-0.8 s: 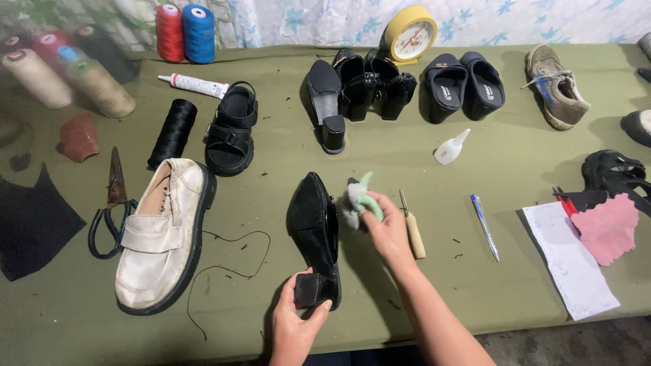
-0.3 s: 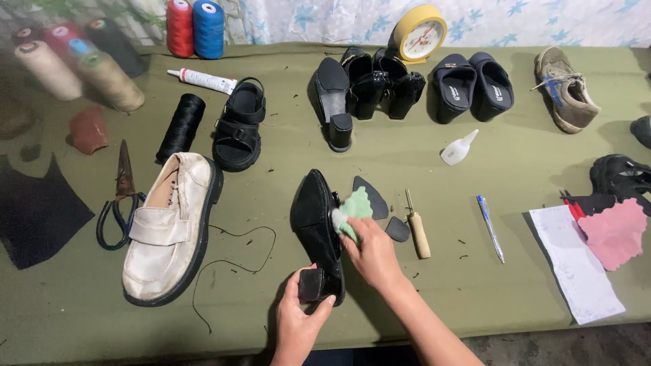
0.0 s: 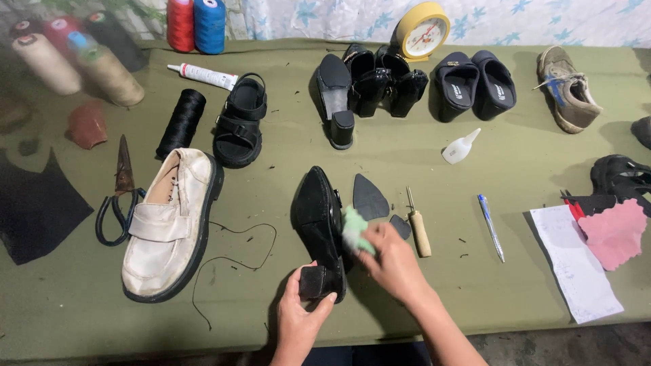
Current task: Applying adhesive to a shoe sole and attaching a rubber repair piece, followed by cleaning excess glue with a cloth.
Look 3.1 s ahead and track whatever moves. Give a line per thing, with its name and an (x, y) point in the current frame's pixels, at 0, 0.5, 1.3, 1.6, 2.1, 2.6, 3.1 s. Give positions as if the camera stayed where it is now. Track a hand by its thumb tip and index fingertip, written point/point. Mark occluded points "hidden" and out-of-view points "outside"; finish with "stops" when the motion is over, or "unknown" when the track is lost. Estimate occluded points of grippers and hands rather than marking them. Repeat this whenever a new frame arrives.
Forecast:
black pointed block-heel shoe: (318, 232) (318, 230) (334, 234) stops
light green cloth: (355, 231) (353, 279) (354, 243) (329, 236) (392, 210) (332, 185) (448, 153)
left hand: (333, 296)/(313, 266) (334, 297)/(313, 265) (346, 297)/(323, 265) (348, 295)/(323, 264) (347, 291)/(326, 265) stops
right hand: (354, 258)/(355, 244) (368, 297)/(366, 292) (355, 249)/(365, 251) (334, 241)/(336, 242) (387, 227)/(389, 216) (330, 198)/(316, 196) (447, 161)/(450, 145)

